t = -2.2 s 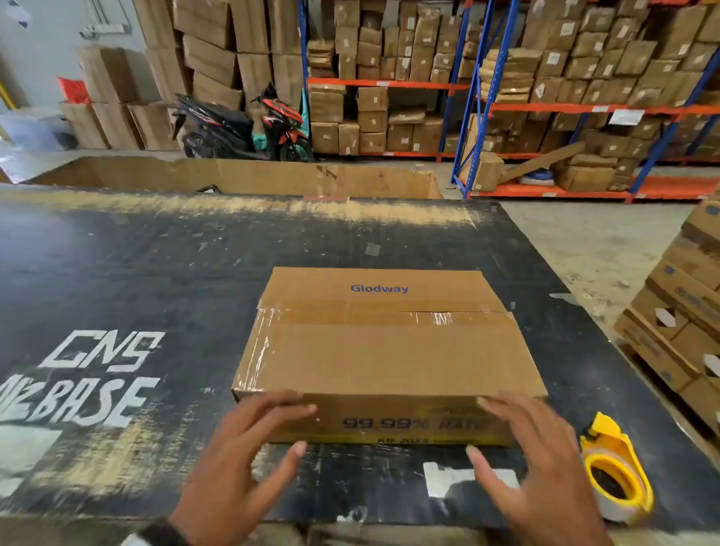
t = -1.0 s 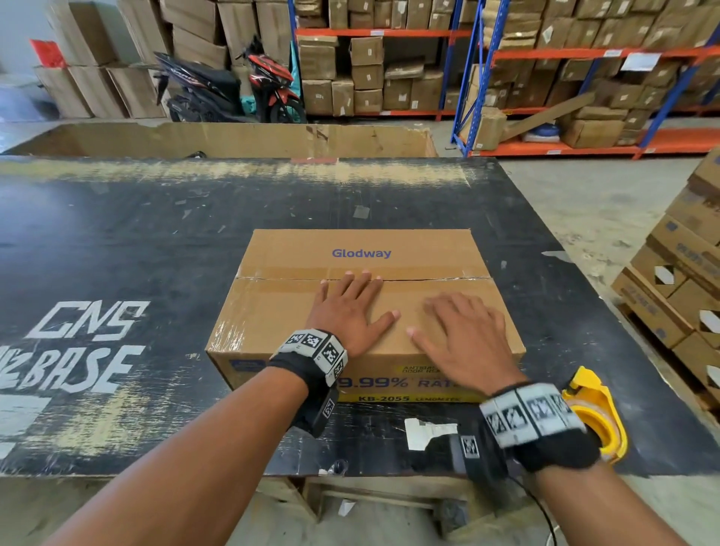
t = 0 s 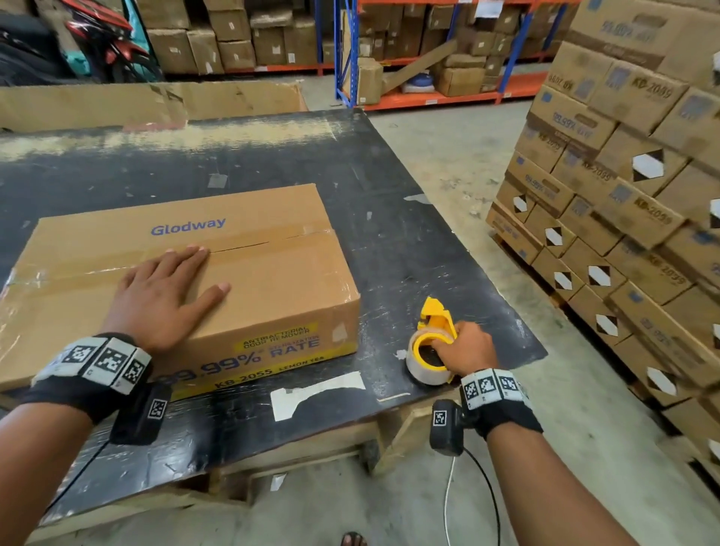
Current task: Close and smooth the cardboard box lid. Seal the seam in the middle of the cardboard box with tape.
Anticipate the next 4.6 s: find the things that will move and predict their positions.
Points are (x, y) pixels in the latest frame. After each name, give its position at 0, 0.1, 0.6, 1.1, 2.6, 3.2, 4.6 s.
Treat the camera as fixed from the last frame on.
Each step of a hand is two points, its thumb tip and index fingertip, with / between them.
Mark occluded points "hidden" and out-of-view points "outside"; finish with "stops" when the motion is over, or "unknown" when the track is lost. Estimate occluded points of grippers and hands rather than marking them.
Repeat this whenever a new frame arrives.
brown Glodway cardboard box: (186, 293) (186, 293) (184, 297) (201, 295) (200, 284) stops
yellow tape dispenser with tape roll: (432, 342) (436, 330) (332, 181) (285, 200) (9, 232) (2, 229) (275, 196)
left hand: (222, 283)/(205, 250) (223, 284)/(206, 250) (223, 282)/(206, 246) (139, 284)/(114, 250) outside (11, 306)/(14, 301) (88, 296)/(71, 226)
right hand: (435, 342)/(447, 347) (439, 329)/(452, 333) (332, 183)/(339, 152) (281, 211)/(280, 174) (8, 247)/outside outside (274, 206)/(244, 183)

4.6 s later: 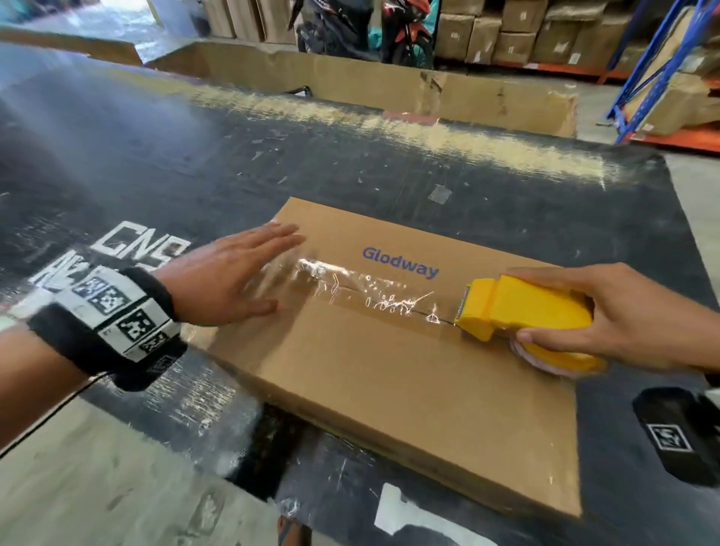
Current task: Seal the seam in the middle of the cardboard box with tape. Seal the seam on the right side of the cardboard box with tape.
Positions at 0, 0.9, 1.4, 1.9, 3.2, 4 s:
yellow tape dispenser with tape roll: (533, 320) outside (689, 426) outside (654, 471) (598, 344)
left hand: (285, 305)/(304, 231) (447, 392)/(426, 301) (462, 393)/(435, 300) (609, 415)/(586, 396) (579, 200)/(605, 189) (558, 250)/(580, 250)
right hand: (529, 342)/(494, 271) outside (648, 422)/(607, 381) outside (555, 448)/outside (554, 335)/(645, 299)

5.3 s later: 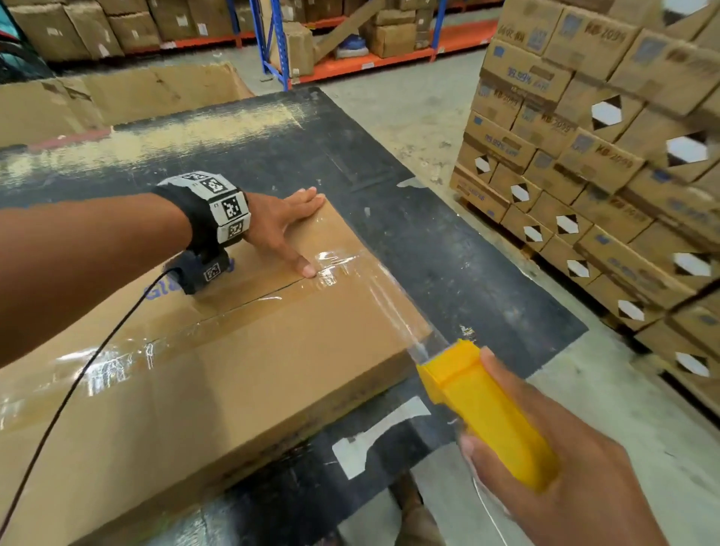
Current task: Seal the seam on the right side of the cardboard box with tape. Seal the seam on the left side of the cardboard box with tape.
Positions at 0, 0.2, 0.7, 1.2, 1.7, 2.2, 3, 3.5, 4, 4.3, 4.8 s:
brown Glodway cardboard box: (197, 366) (197, 366) (197, 366) (197, 366) (238, 349) (309, 326) (309, 326) (309, 326) (309, 326) (309, 326) (290, 332)
yellow tape dispenser with tape roll: (488, 414) (490, 445) (455, 474) (533, 437) (421, 442) (161, 530) outside outside outside outside outside
left hand: (314, 273)/(323, 198) (316, 276)/(326, 198) (371, 312)/(388, 258) (435, 358)/(441, 303) (72, 531)/(68, 451) (42, 486)/(68, 436) outside outside (75, 310)/(84, 294) (31, 312)/(57, 289) (53, 331)/(80, 308)
right hand: (452, 446)/(481, 347) (469, 469)/(492, 375) (445, 475)/(440, 411) (531, 459)/(531, 374) (423, 489)/(421, 372) outside/(178, 416) outside outside outside outside/(14, 368) outside

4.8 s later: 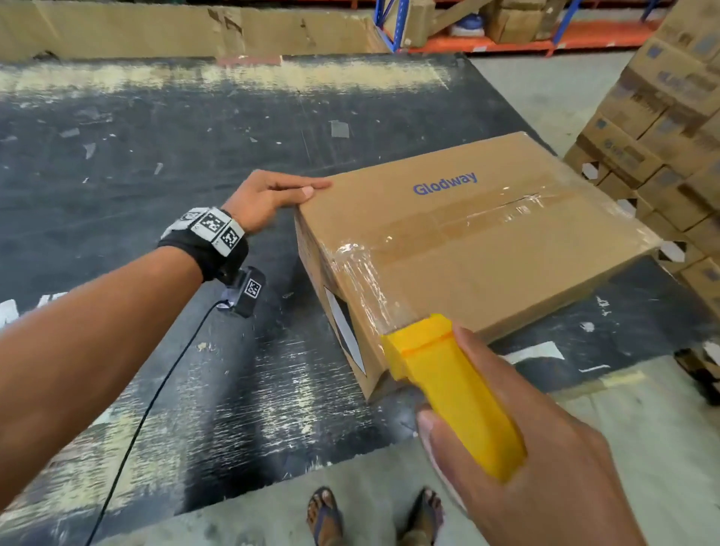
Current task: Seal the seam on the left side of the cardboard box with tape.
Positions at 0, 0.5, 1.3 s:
yellow tape dispenser with tape roll: (454, 397) (449, 497) (536, 446)
left hand: (311, 194)/(325, 183) (313, 194)/(331, 184) (359, 349)/(385, 300)
right hand: (417, 430)/(448, 319) (434, 498)/(437, 426) (522, 455)/(536, 391)

